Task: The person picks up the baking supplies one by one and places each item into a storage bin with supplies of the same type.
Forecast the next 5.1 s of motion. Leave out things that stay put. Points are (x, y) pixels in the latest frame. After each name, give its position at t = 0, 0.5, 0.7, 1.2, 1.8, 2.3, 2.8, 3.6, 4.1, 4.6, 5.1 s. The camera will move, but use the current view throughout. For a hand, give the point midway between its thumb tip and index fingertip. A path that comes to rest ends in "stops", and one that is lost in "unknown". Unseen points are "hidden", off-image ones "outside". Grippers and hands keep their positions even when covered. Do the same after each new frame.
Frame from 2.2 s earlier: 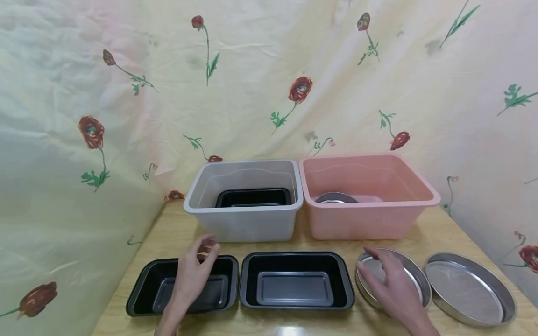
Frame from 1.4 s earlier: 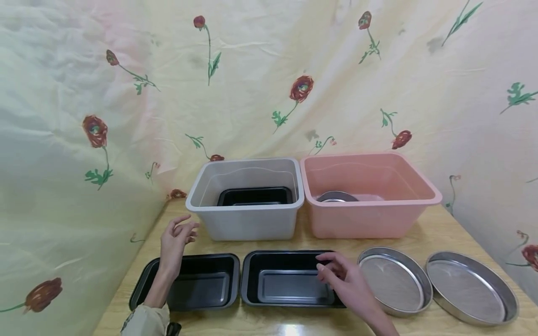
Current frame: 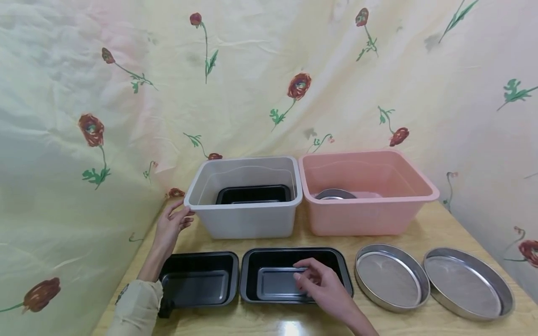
right hand: (303, 271) (293, 270) (289, 271) (271, 275) (252, 292) (248, 297) (245, 295) (241, 297) (241, 290) (240, 286) (237, 287)

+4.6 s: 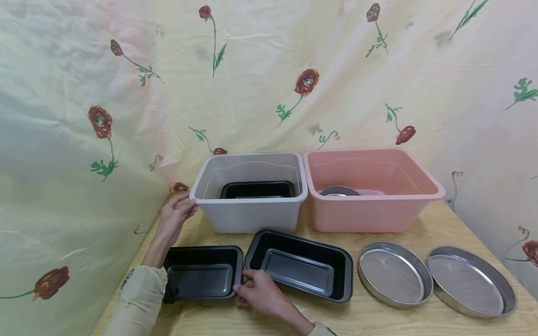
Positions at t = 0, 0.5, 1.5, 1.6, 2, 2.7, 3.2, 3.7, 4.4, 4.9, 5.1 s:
black rectangular loaf pan: (191, 273) (191, 273) (192, 272) (193, 272) (196, 272) (201, 271) (205, 268) (213, 264) (229, 259) (241, 250) (245, 247)
right hand: (245, 280) (242, 280) (247, 268) (249, 268) (253, 266) (256, 263) (260, 259) (269, 256) (285, 253) (301, 248) (307, 248)

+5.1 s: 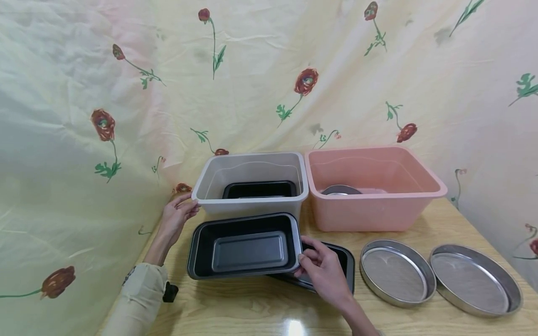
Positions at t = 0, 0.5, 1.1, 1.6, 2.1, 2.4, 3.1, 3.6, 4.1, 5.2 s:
black rectangular loaf pan: (245, 246) (250, 240) (257, 222) (254, 204) (254, 189) (255, 185) (257, 176) (257, 174) (255, 172) (252, 182)
right hand: (307, 246) (317, 242) (326, 227) (320, 209) (316, 194) (315, 189) (312, 180) (309, 176) (303, 173) (291, 169)

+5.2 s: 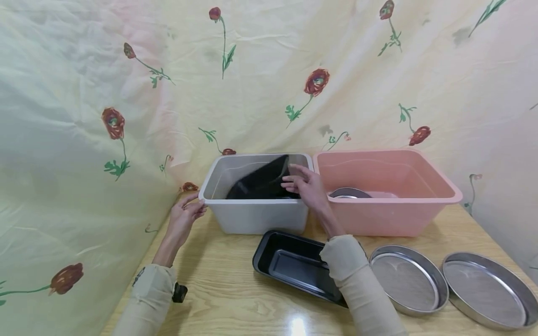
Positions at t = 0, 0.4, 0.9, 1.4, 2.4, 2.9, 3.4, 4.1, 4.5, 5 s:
right hand: (300, 171) (304, 173) (313, 178) (321, 187) (334, 205) (344, 215) (353, 227) (365, 243) (376, 254) (381, 270)

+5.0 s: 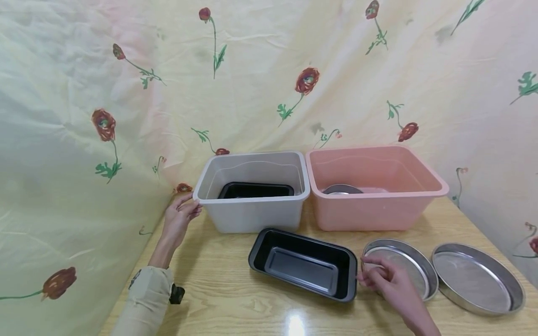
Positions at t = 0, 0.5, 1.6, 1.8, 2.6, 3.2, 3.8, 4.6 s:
right hand: (372, 263) (372, 272) (360, 284) (360, 283) (364, 276) (365, 274) (362, 271) (362, 264)

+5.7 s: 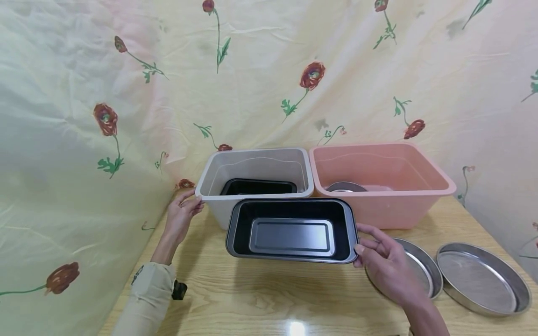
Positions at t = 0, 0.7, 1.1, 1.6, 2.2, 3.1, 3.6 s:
black rectangular loaf pan: (293, 231) (289, 208) (284, 196) (280, 182) (275, 173) (268, 171) (265, 169)
right hand: (363, 236) (359, 215) (352, 203) (346, 189) (335, 178) (322, 172) (318, 168)

